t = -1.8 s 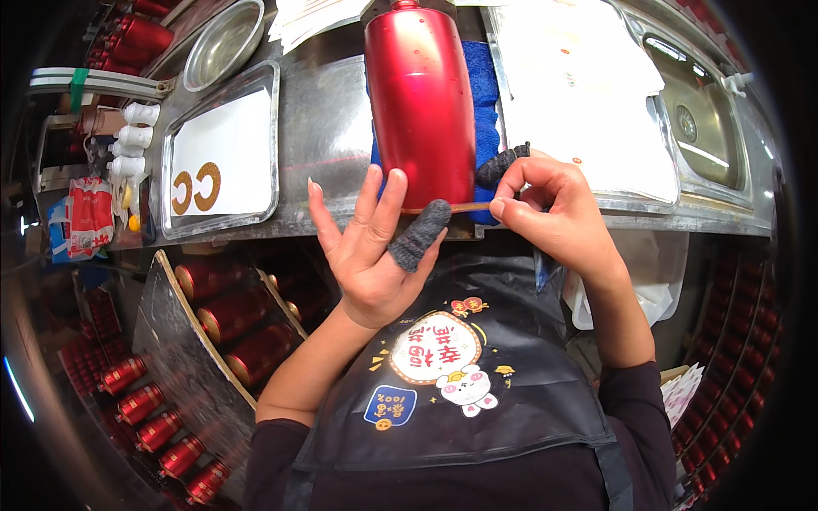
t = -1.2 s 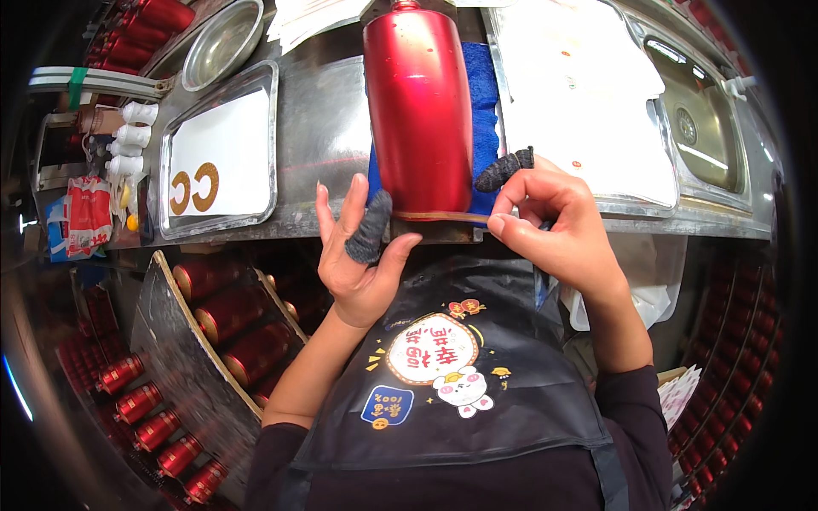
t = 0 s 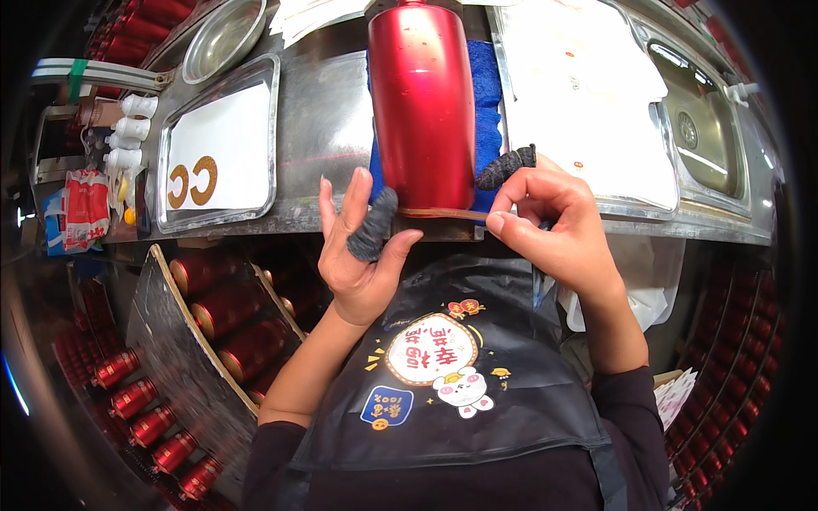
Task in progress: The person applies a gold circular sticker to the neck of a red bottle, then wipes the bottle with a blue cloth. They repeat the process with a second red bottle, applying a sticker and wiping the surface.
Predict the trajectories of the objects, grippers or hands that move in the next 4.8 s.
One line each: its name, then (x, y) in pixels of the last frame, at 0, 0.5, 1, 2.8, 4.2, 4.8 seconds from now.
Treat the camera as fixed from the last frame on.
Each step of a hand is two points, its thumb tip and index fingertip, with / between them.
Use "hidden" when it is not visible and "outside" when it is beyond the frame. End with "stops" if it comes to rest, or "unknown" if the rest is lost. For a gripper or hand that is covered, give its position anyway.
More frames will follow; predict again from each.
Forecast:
red bottle: (423, 109) (425, 107) (425, 109) (404, 111) (423, 110) (415, 104)
thin gold strip sticker: (445, 213) (454, 208) (432, 211) (426, 226) (439, 216) (416, 210)
blue squeegee pad: (539, 284) (541, 273) (532, 274) (476, 296) (471, 289) (477, 281)
left hand: (415, 231)/(391, 194) (424, 231)/(431, 201) (431, 222)/(388, 156) (399, 226)/(367, 166) (423, 255)/(411, 219) (429, 246)/(437, 212)
right hand: (493, 225)/(506, 225) (495, 208)/(505, 212) (483, 211)/(500, 212) (458, 210)/(467, 193) (463, 206)/(477, 186) (469, 197)/(469, 177)

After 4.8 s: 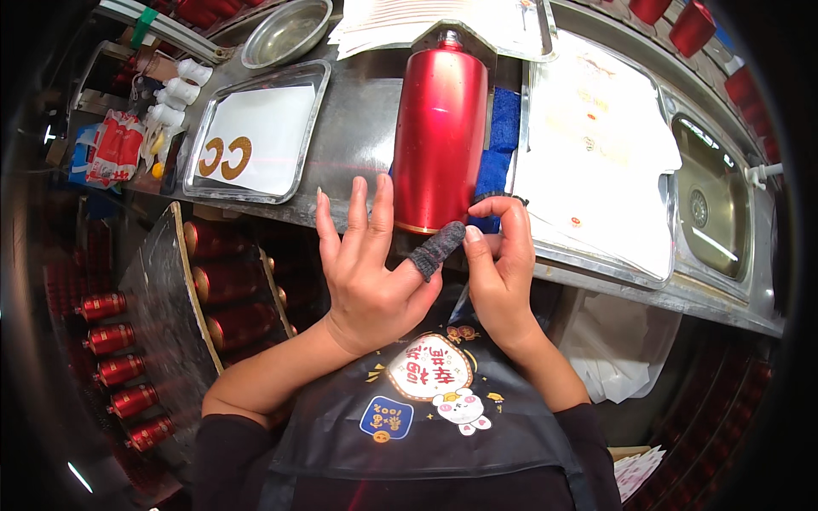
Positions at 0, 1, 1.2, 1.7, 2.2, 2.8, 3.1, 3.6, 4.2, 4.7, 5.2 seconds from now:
red bottle: (440, 135) (449, 141) (454, 142) (451, 139) (449, 147) (450, 152) (455, 154) (463, 151) (442, 134) (442, 134) (451, 137)
thin gold strip sticker: (419, 230) (432, 236) (438, 237) (441, 236) (428, 244) (429, 254) (434, 253) (445, 249) hidden hidden hidden
clear label decal with gold characters: (593, 96) (593, 96) (593, 96) (593, 96) (593, 96) (619, 98) (644, 131) (649, 116) (452, 155) (460, 152) (453, 140)
blue squeegee pad: (460, 307) hidden hidden hidden (596, 209) (652, 228) (671, 213) (691, 174) (602, 158) (544, 136) hidden
left hand: (424, 265)/(437, 235) (426, 225)/(417, 164) (429, 228)/(418, 164) (424, 221)/(417, 155) (438, 269)/(418, 152) (435, 276)/(420, 159) (441, 272)/(429, 161) (451, 252)/(438, 156) (402, 189)/(413, 134) (417, 188)/(409, 145) (453, 211)/(461, 120)
right hand: (470, 229)/(473, 211) (466, 279)/(463, 260) (472, 281)/(468, 263) (437, 286)/(420, 252) (602, 148)/(595, 131) (657, 179)/(645, 159) (672, 167)/(683, 186) (673, 96)/(682, 98) (489, 85)/(504, 75) (496, 64)/(505, 55) (476, 270)/(499, 216)

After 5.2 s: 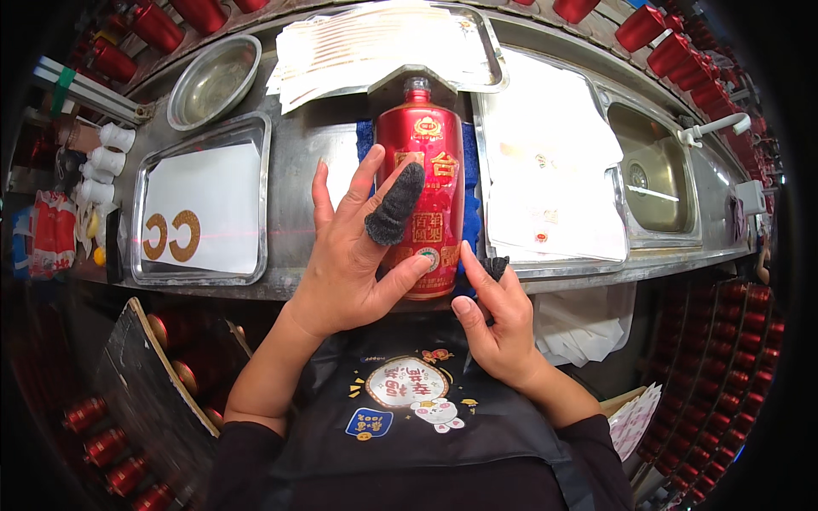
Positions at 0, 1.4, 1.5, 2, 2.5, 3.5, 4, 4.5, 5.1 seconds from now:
left hand: (429, 262)/(425, 174) (425, 270)/(426, 198) (424, 272)/(424, 195) (394, 253)/(364, 163) (404, 263)/(372, 163) (410, 267)/(372, 164) (415, 272)/(374, 163) (416, 271)/(374, 164) (426, 272)/(397, 170)
right hand: (456, 304)/(466, 250) (434, 245)/(436, 147) (433, 244)/(438, 146) (458, 246)/(470, 185) (442, 270)/(471, 182) (437, 258)/(440, 178) (441, 271)/(450, 186) (441, 270)/(443, 187) (437, 255)/(435, 167)

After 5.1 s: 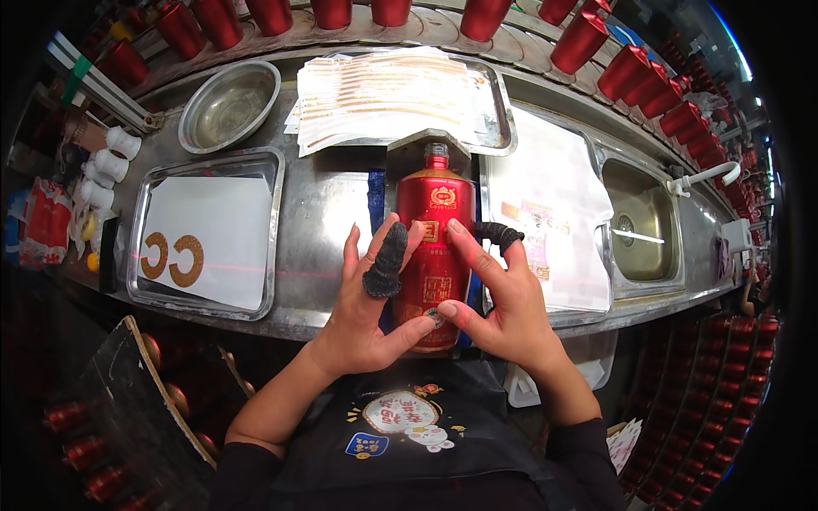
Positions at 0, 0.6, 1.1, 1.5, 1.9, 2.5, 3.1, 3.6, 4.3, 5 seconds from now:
red bottle: (433, 253) (434, 254) (430, 257) (431, 259) (432, 255) (431, 256) (439, 249) (448, 230) (443, 244) (434, 255)
clear label decal with gold characters: (438, 266) (437, 267) (437, 263) (437, 265) (440, 263) (444, 260) (449, 247) (462, 225) (455, 240) (436, 256)
blue squeegee pad: hidden hidden hidden (507, 335) (491, 316) (394, 171) (468, 227) (450, 283) (487, 253) (462, 322)
left hand: (429, 324)/(414, 233) (431, 325)/(424, 240) (427, 321)/(419, 238) (418, 317)/(394, 225) (427, 332)/(384, 232) (437, 333)/(388, 232) (443, 297)/(397, 222) (431, 292)/(415, 242) (404, 281)/(392, 235) (445, 339)/(420, 250)
right hand: (442, 310)/(449, 232) (440, 314)/(442, 240) (442, 307)/(447, 231) (494, 268)/(500, 214) (483, 325)/(503, 290) (403, 175)/(377, 160) (462, 198)/(466, 171) (450, 290)/(433, 296) (470, 254)/(460, 255) (461, 320)/(479, 305)

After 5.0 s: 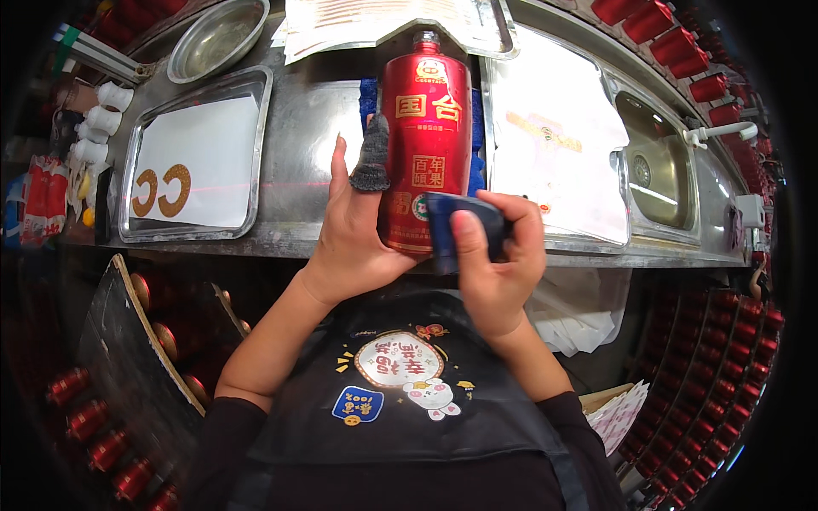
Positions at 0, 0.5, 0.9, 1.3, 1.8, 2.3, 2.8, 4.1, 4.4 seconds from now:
clear label decal with gold characters: (428, 148) (399, 150) (400, 152) (459, 152) (471, 150) (471, 150) (468, 151) (453, 153) (449, 155)
blue squeegee pad: (463, 230) (493, 234) (480, 220) (497, 207) (514, 223) (515, 212) (462, 263) (434, 278) (478, 60)
left hand: (443, 250)/(409, 139) (433, 253)/(398, 147) (428, 247)/(367, 123) (437, 238)/(405, 135) (462, 291)/(455, 227) (435, 248)/(410, 194) (429, 236)/(379, 166) (446, 257)/(398, 157) (441, 261)/(387, 153)
right hand: (461, 227)/(481, 210) (489, 210)/(503, 201) (486, 204)/(505, 192) (490, 192)/(509, 180) (505, 212)/(529, 196) (512, 209)/(536, 189) (458, 264)/(449, 245) (457, 258)/(456, 243) (468, 70)/(481, 50)

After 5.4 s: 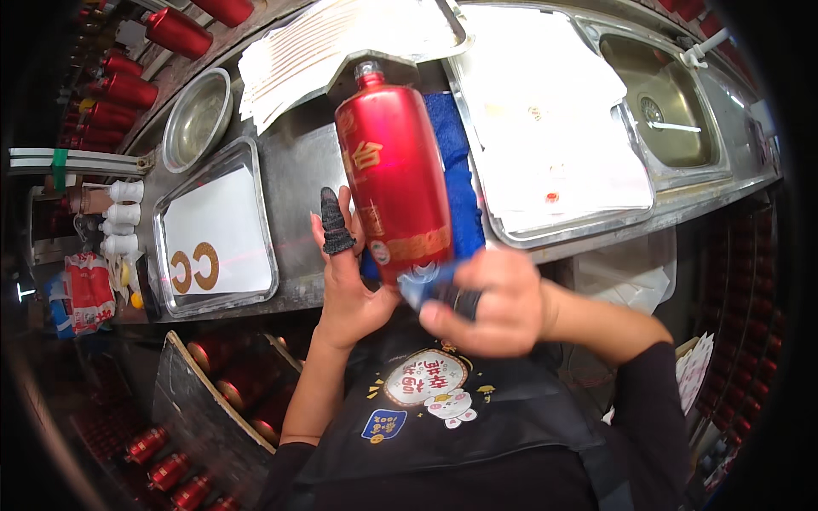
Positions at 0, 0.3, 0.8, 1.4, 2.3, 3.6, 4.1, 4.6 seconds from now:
red bottle: (395, 179) (389, 182) (399, 183) (402, 181) (398, 182) (436, 152) (247, 379) outside
clear label decal with gold characters: (371, 194) (355, 196) (392, 189) (413, 184) (402, 193) (444, 145) (274, 388) outside
blue squeegee pad: (437, 290) (441, 273) (459, 258) (467, 91) (441, 149) hidden hidden hidden
left hand: (414, 273)/(351, 197) (425, 272)/(371, 200) (435, 273)/(368, 197) (445, 276)/(373, 190) (413, 224)/(388, 161) (397, 53)/(374, 63) (136, 353)/(134, 327) outside
right hand: (448, 243)/(436, 228) (450, 271)/(463, 259) (460, 232)/(478, 214) (431, 105)/(438, 84) (433, 115)/(451, 106) (462, 246)/(471, 171) (388, 339)/(270, 310) (265, 257)/(190, 253)

